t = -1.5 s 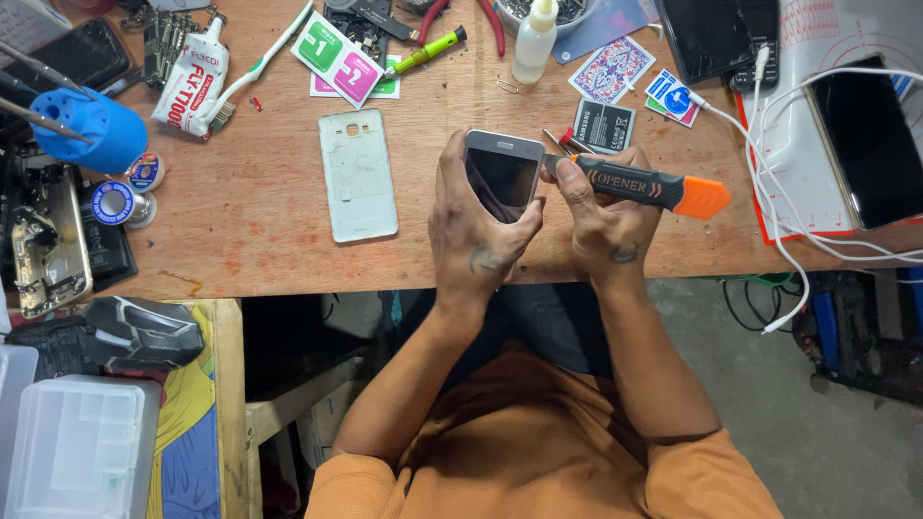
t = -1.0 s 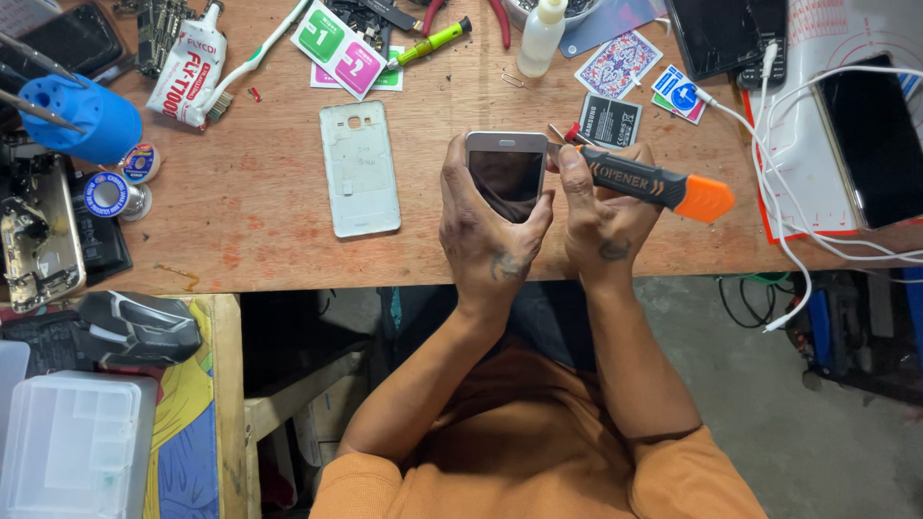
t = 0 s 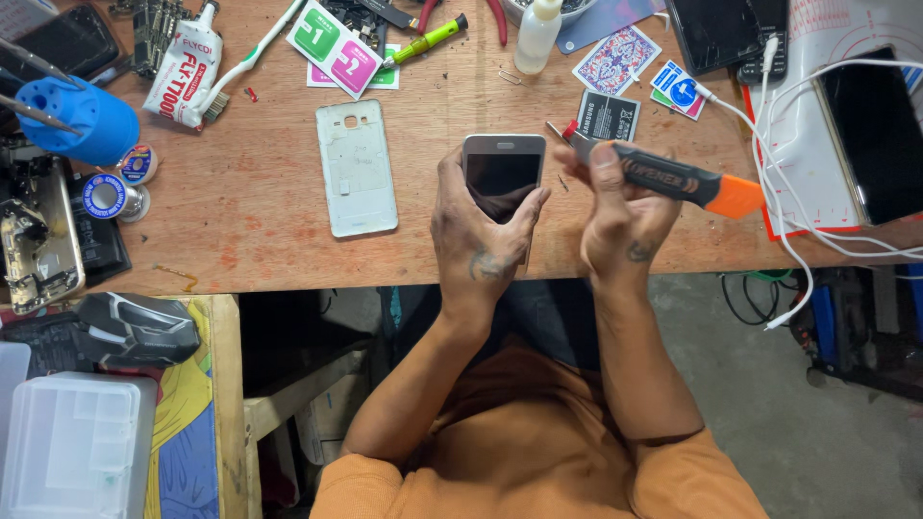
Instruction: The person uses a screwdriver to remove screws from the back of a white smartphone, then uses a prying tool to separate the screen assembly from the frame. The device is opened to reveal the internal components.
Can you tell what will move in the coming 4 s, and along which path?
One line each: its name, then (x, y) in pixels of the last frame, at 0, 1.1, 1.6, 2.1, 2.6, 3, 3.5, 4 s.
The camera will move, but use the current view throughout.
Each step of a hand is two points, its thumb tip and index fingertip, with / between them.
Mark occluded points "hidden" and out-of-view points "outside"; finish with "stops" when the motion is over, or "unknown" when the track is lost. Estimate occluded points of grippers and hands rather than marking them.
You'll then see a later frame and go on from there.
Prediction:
silver smartphone with black screen: (502, 190) (508, 195) (506, 197) (519, 206) (524, 207) (500, 201) (502, 204) (518, 217)
black and orange opener pry tool: (660, 174) (632, 196) (618, 204) (665, 115) (639, 110) (632, 190) (591, 231) (626, 139)
left hand: (550, 188)/(482, 145) (552, 205)/(488, 179) (552, 208)/(488, 183) (559, 223)/(498, 186) (557, 235)/(508, 179) (543, 218)/(483, 174) (542, 216)/(483, 182) (547, 244)/(502, 189)
right hand: (600, 150)/(597, 152) (555, 174)/(572, 160) (548, 173)/(573, 168) (578, 166)/(592, 151) (589, 158)/(584, 147) (545, 183)/(572, 169) (527, 186)/(552, 184) (547, 170)/(563, 164)

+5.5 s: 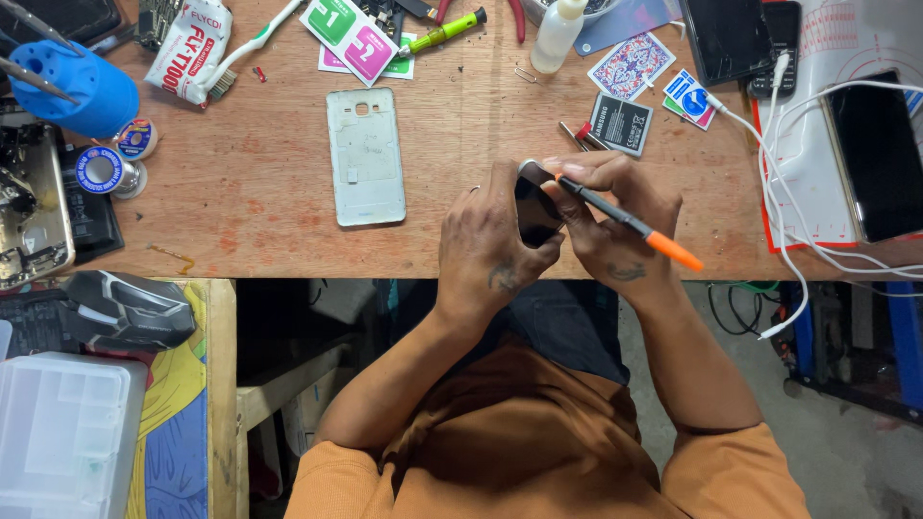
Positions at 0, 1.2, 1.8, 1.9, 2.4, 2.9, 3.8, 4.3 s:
silver smartphone with black screen: (532, 209) (517, 206) (499, 192) (502, 194) (522, 154) (505, 149) (477, 174) (480, 175)
black and orange opener pry tool: (623, 218) (672, 176) (718, 231) (710, 181) (649, 152) (620, 177) (620, 202) (600, 219)
left hand: (560, 239)/(523, 177) (528, 251)/(520, 168) (518, 235)/(505, 151) (517, 240)/(508, 151) (517, 203)/(439, 120) (485, 195)/(486, 162) (504, 187)/(504, 178) (508, 197)/(502, 195)
right hand: (548, 191)/(577, 186) (606, 169)/(614, 162) (667, 195)/(677, 187) (657, 169)/(642, 165) (610, 150)/(589, 183) (584, 180)/(566, 188) (545, 188)/(561, 169) (539, 180)/(560, 170)

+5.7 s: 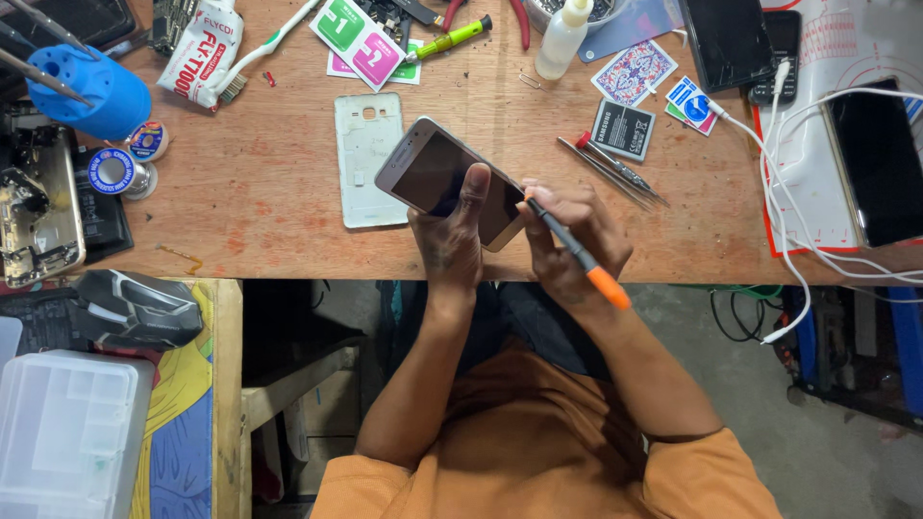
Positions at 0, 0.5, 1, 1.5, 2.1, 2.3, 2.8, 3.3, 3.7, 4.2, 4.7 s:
silver smartphone with black screen: (453, 185) (450, 189) (456, 188) (454, 189) (468, 177) (470, 175) (474, 163) (476, 161) (474, 162) (472, 152) (480, 152)
black and orange opener pry tool: (573, 247) (587, 230) (603, 180) (604, 208) (589, 166) (594, 167) (620, 176) (618, 174) (614, 181) (652, 238) (607, 167)
left hand: (481, 176)/(472, 173) (485, 175)/(474, 179) (461, 179)/(459, 168) (462, 175)/(461, 173) (493, 159)/(486, 158) (514, 160)/(447, 129) (497, 183)/(399, 124) (514, 182)/(416, 96) (510, 186)/(414, 95) (514, 176)/(421, 93) (534, 176)/(425, 103)
right hand: (518, 203)/(540, 198) (524, 207)/(544, 195) (538, 198)/(545, 186) (535, 213)/(545, 194) (554, 187)/(543, 182) (560, 186)/(552, 180) (548, 198)/(559, 184) (548, 198)/(555, 176) (542, 197)/(550, 181) (580, 201)/(599, 186) (533, 143)/(553, 121)

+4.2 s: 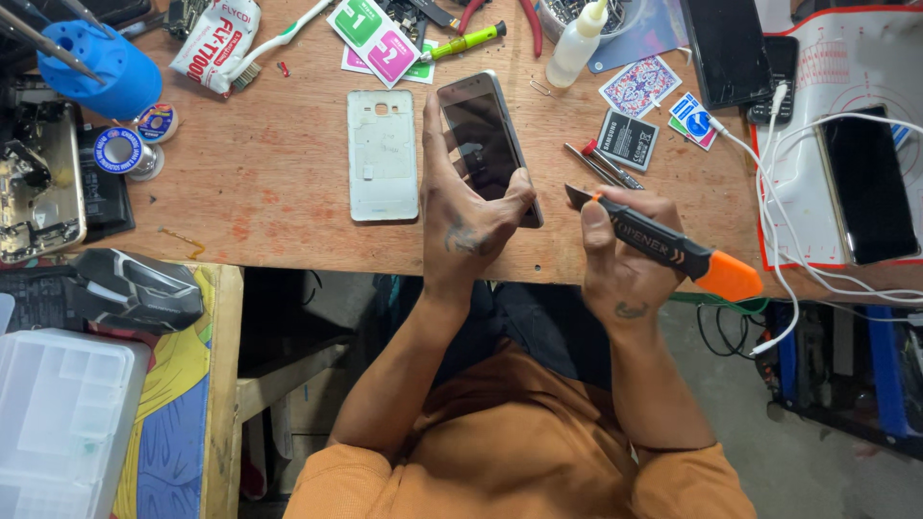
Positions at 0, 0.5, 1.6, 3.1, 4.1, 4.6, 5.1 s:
silver smartphone with black screen: (486, 151) (495, 152) (496, 164) (510, 178) (514, 182) (527, 193) (532, 196)
black and orange opener pry tool: (659, 242) (618, 172) (637, 135) (646, 175) (647, 194) (693, 131) (695, 127)
left hand: (527, 177)/(439, 92) (547, 178)/(442, 102) (543, 192)/(441, 102) (540, 218)/(469, 112) (544, 219)/(464, 119) (546, 241)/(483, 130) (547, 252)/(494, 133)
right hand: (590, 204)/(608, 190) (547, 146)/(567, 126) (555, 143)/(572, 117) (564, 156)/(582, 143) (570, 155)/(600, 140) (608, 147)/(622, 122) (615, 151)/(622, 125)

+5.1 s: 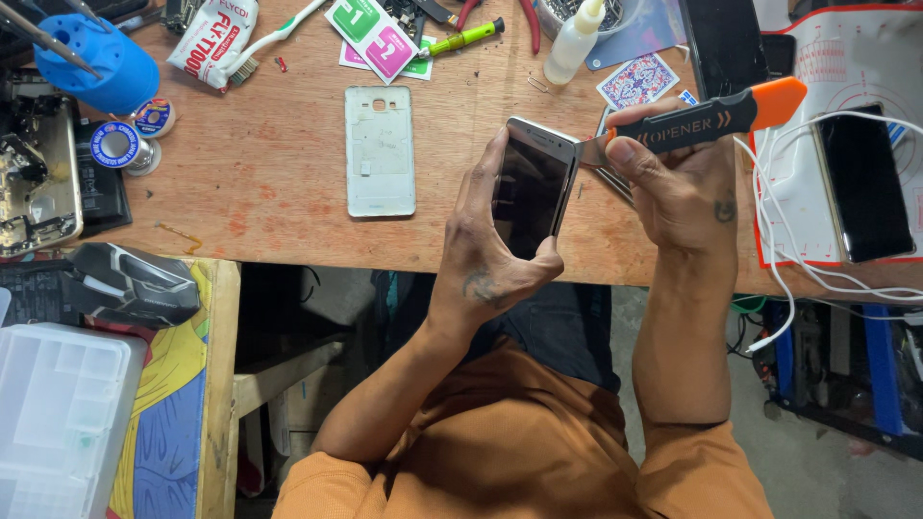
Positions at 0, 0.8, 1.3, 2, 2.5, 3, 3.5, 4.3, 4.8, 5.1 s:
silver smartphone with black screen: (531, 192) (531, 192) (527, 193) (524, 195) (531, 205) (532, 208) (533, 210) (485, 195) (512, 218) (516, 217)
black and orange opener pry tool: (692, 124) (687, 125) (683, 130) (702, 175) (690, 157) (685, 146) (680, 147) (644, 172) (620, 168) (612, 165)
left hand: (546, 248)/(493, 129) (546, 250)/(496, 128) (544, 246)/(496, 121) (532, 241)/(493, 129) (517, 253)/(515, 141) (517, 255)/(503, 146) (516, 257)/(512, 151) (472, 216)/(486, 133) (472, 237)/(529, 180) (479, 236)/(534, 174)
right hand: (613, 147)/(621, 122) (611, 143)/(619, 121) (604, 142)/(611, 127) (595, 170)/(619, 156) (592, 174)/(608, 149) (593, 161)/(610, 149) (584, 158)/(607, 137) (577, 174)/(584, 153) (569, 177)/(580, 157) (570, 170)/(575, 153)

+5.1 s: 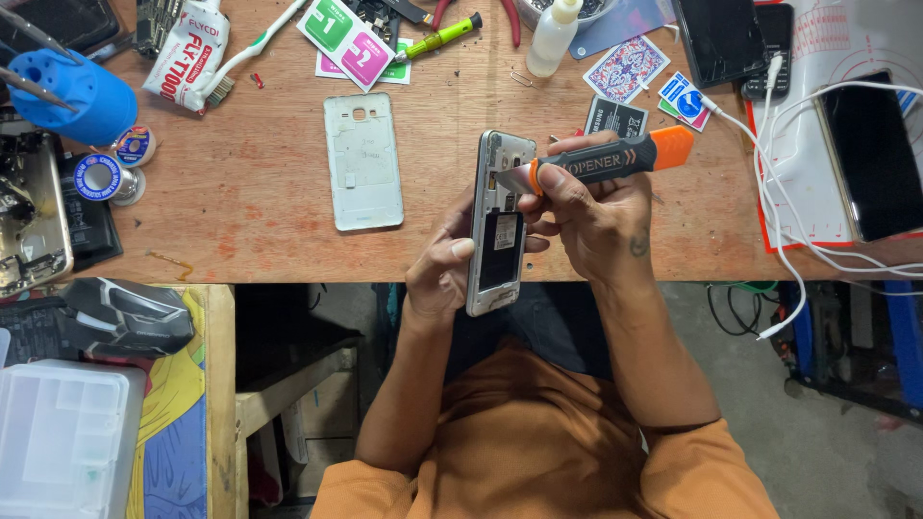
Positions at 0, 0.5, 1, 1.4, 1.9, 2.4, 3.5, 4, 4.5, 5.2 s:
silver smartphone with black screen: (500, 222) (501, 223) (500, 221) (502, 223) (491, 191) (490, 189) (490, 188) (482, 186) (477, 185) (458, 169)
black and orange opener pry tool: (597, 163) (584, 153) (581, 150) (590, 153) (652, 195) (625, 213) (618, 188) (605, 202) (597, 192) (605, 255)
left hand: (461, 245)/(518, 175) (465, 247)/(514, 175) (465, 239)/(526, 187) (472, 243)/(515, 177) (514, 225)/(452, 125) (525, 220)/(450, 136) (512, 235)/(460, 132) (526, 220)/(439, 123) (511, 223)/(433, 117) (490, 196)/(400, 112)
right hand: (553, 171)/(558, 151) (563, 169)/(551, 149) (561, 166)/(553, 149) (557, 167)/(555, 149) (579, 191)/(605, 173) (549, 199)/(583, 184) (542, 207)/(558, 176) (528, 205)/(547, 185) (520, 217)/(537, 185) (544, 242)/(565, 228)

